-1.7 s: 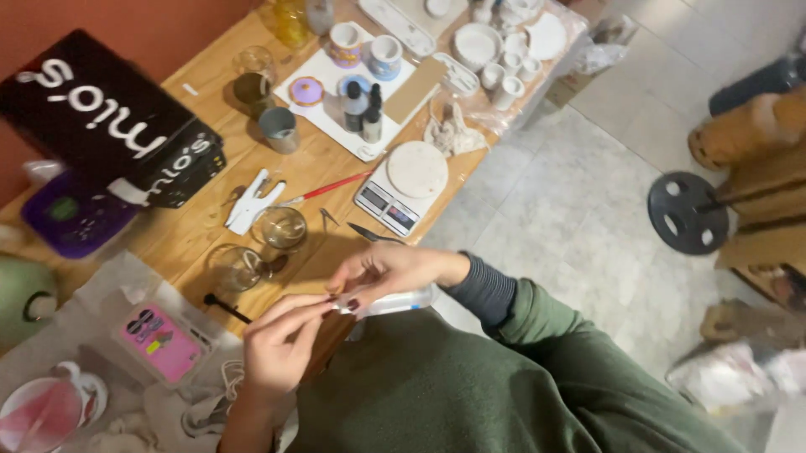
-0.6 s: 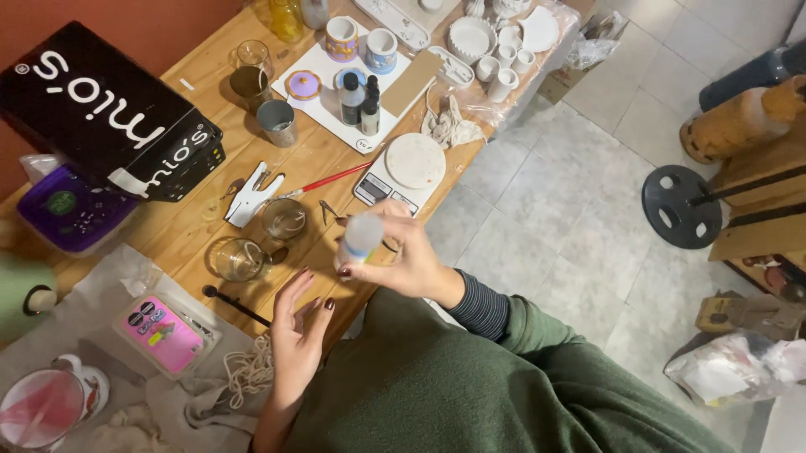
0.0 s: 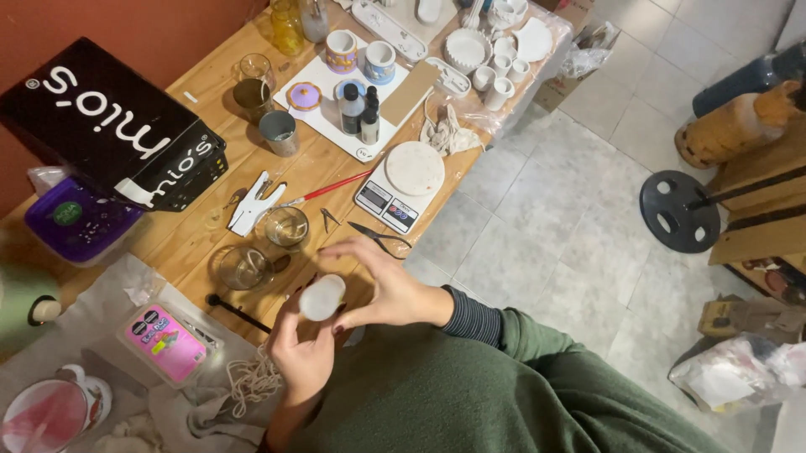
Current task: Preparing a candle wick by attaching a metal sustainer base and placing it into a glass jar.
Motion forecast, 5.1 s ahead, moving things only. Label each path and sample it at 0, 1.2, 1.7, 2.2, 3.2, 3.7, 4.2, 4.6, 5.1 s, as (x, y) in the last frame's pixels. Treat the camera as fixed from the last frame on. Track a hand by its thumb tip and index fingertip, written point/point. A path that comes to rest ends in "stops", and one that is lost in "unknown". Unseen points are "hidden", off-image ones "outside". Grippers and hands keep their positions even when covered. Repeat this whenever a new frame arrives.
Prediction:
clear glue bottle with blue and white label: (321, 299) (312, 293) (313, 295) (312, 296) (317, 296) (317, 294) (377, 227) (373, 227) (392, 219)
left hand: (335, 309)/(309, 290) (326, 304)/(306, 300) (327, 304)/(308, 297) (326, 305)/(303, 294) (325, 308)/(299, 292) (324, 307)/(297, 291) (185, 330)/(159, 323) (172, 363)/(162, 356) (210, 275)/(203, 268)
right hand: (334, 329)/(317, 258) (342, 293)/(332, 273) (340, 300)/(331, 278) (343, 296)/(332, 264) (342, 313)/(329, 275) (344, 309)/(336, 266) (367, 245)/(363, 214) (357, 249)/(357, 220) (381, 237)/(379, 214)

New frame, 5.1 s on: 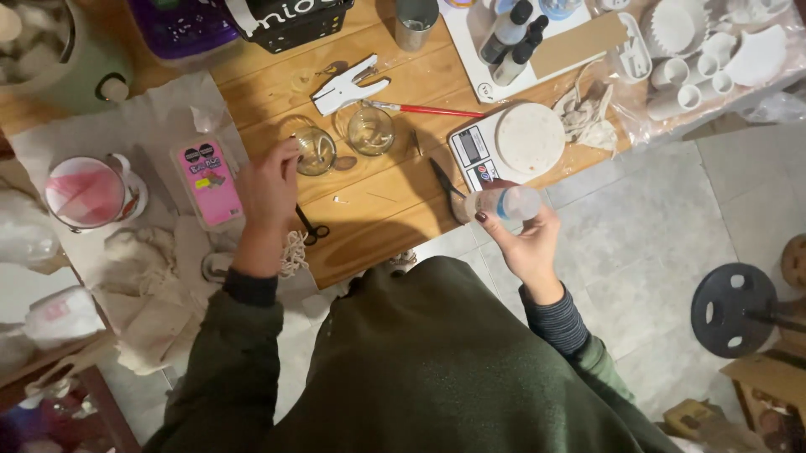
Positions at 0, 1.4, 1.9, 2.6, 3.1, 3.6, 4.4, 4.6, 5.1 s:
clear glue bottle with blue and white label: (501, 204) (382, 206) (354, 236) (439, 197) (402, 190) (393, 188) (400, 189) (393, 190) (401, 198)
white wick with metal sustainer base: (315, 148) (266, 247) (280, 238) (319, 263) (325, 269) (321, 266) (329, 271) stops
left hand: (297, 154)/(294, 144) (272, 211)/(265, 205) (277, 245)/(276, 237) (312, 265)/(312, 257) (318, 271)/(316, 262) stops
right hand: (479, 215)/(490, 190) (337, 218)/(351, 202) (296, 244)/(323, 233) (588, 164)/(424, 188) (502, 124)/(407, 199) (500, 126)/(395, 184) (484, 120)/(405, 190) (470, 122)/(399, 191) (492, 140)/(409, 196)

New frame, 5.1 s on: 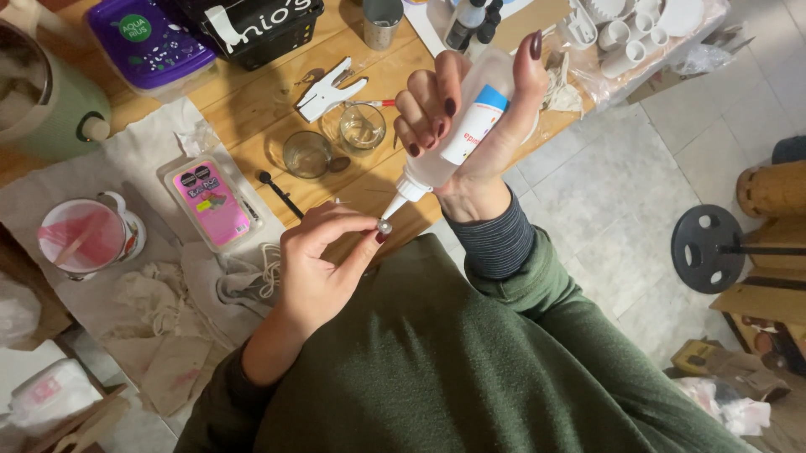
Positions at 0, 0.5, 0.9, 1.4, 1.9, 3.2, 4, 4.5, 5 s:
clear glue bottle with blue and white label: (461, 126) (459, 131) (466, 130) (473, 129) (491, 143) (468, 75) (420, 177) (408, 173) (408, 173)
white wick with metal sustainer base: (384, 228) (384, 229) (383, 229) (382, 228) (381, 225) (348, 227) (317, 245) (334, 242) (337, 219)
left hand: (377, 232)/(373, 221) (374, 233)/(369, 221) (376, 231)/(371, 219) (372, 231)/(367, 218) (371, 227)/(366, 217) (341, 214)/(334, 207) (300, 236)/(301, 227) (322, 224)/(325, 220) (305, 204)/(278, 227)
right hand: (548, 45)/(464, 126) (541, 50)/(463, 129) (553, 55)/(468, 130) (560, 59)/(471, 129) (604, 95)/(480, 138) (549, 23)/(470, 47) (411, 188)/(421, 171) (426, 198)/(442, 175) (367, 236)/(362, 232)

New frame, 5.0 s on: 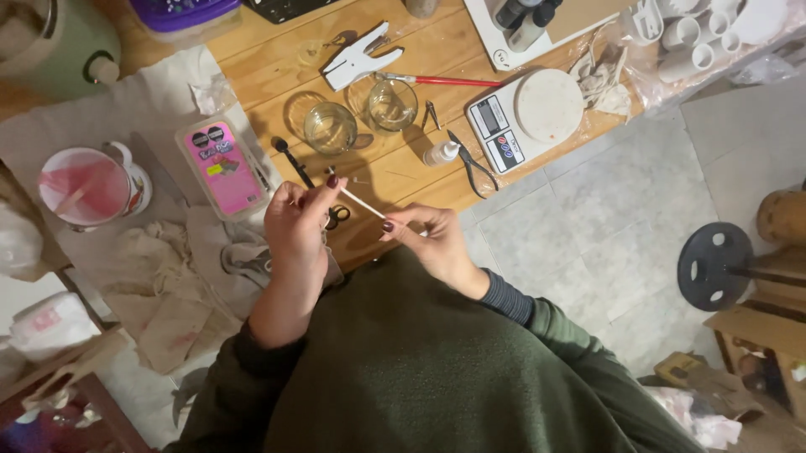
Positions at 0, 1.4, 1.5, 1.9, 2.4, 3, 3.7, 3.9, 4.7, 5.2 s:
white wick with metal sustainer base: (361, 204) (340, 125) (339, 128) (344, 134) (410, 141) (369, 189) (361, 197) (360, 197) (367, 194) (321, 151)
clear glass jar: (330, 128) (324, 131) (326, 134) (330, 152) (350, 164) (369, 205) (370, 209) (369, 209) (379, 208) (332, 167)
left hand: (330, 183)/(298, 204) (325, 156)/(313, 113) (338, 171)/(307, 108) (346, 167)/(310, 127) (362, 183)/(313, 125) (380, 223)/(334, 155) (382, 222)/(333, 157) (382, 219)/(333, 156) (383, 226)/(337, 159) (345, 192)/(301, 140)
right hand: (391, 227)/(386, 221) (338, 123)/(336, 115) (338, 124)/(339, 117) (357, 127)/(354, 122) (400, 126)/(407, 121) (376, 184)/(378, 176) (370, 201)/(370, 192) (368, 201)/(368, 191) (364, 203)/(363, 177) (419, 173)/(414, 160)

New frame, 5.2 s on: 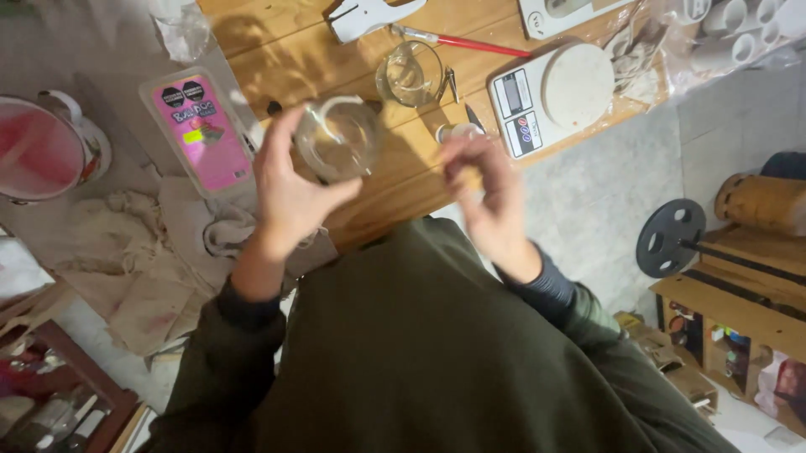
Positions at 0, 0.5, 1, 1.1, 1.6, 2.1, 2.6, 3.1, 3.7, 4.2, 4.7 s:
white wick with metal sustainer base: (327, 122) (334, 87) (348, 94) stops
clear glass jar: (338, 140) (338, 104) (346, 107) (350, 108) (341, 108) stops
dark needle-nose pliers: (474, 120) (474, 120) (496, 113) (492, 113) (401, 86) outside (306, 1) outside outside outside outside
left hand: (354, 177)/(305, 110) (357, 129)/(317, 75) (364, 131)/(329, 75) (363, 135)/(332, 73) (405, 220)/(420, 200) (354, 162)/(341, 140) (355, 154)/(348, 137) (346, 146)/(340, 130) (342, 150)/(338, 131) (347, 141)/(337, 128) (343, 143)/(338, 126)
right hand: (453, 175)/(449, 158) (481, 177)/(482, 170) (480, 156)/(494, 152) (480, 157)/(492, 149) (425, 183)/(420, 176) (383, 161)/(362, 131) (369, 139)/(358, 116) (374, 134)/(360, 112) (364, 129)/(352, 108) (364, 127)/(351, 109) (361, 122)/(349, 103)

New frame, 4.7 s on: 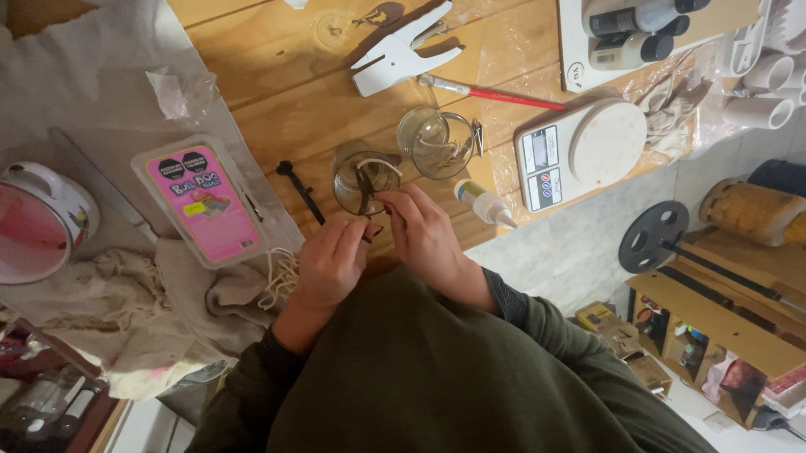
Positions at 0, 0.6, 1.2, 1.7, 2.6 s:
dark needle-nose pliers: (368, 195) (366, 194) (367, 195) (368, 196) (448, 242)
left hand: (370, 231)/(367, 220) (365, 230)/(364, 218) (366, 231)/(365, 219) (362, 236)/(366, 223) (414, 314)/(434, 297)
right hand: (391, 210)/(381, 194) (390, 206)/(378, 195) (390, 208)/(379, 195) (395, 208)/(385, 197) (446, 254)/(448, 242)

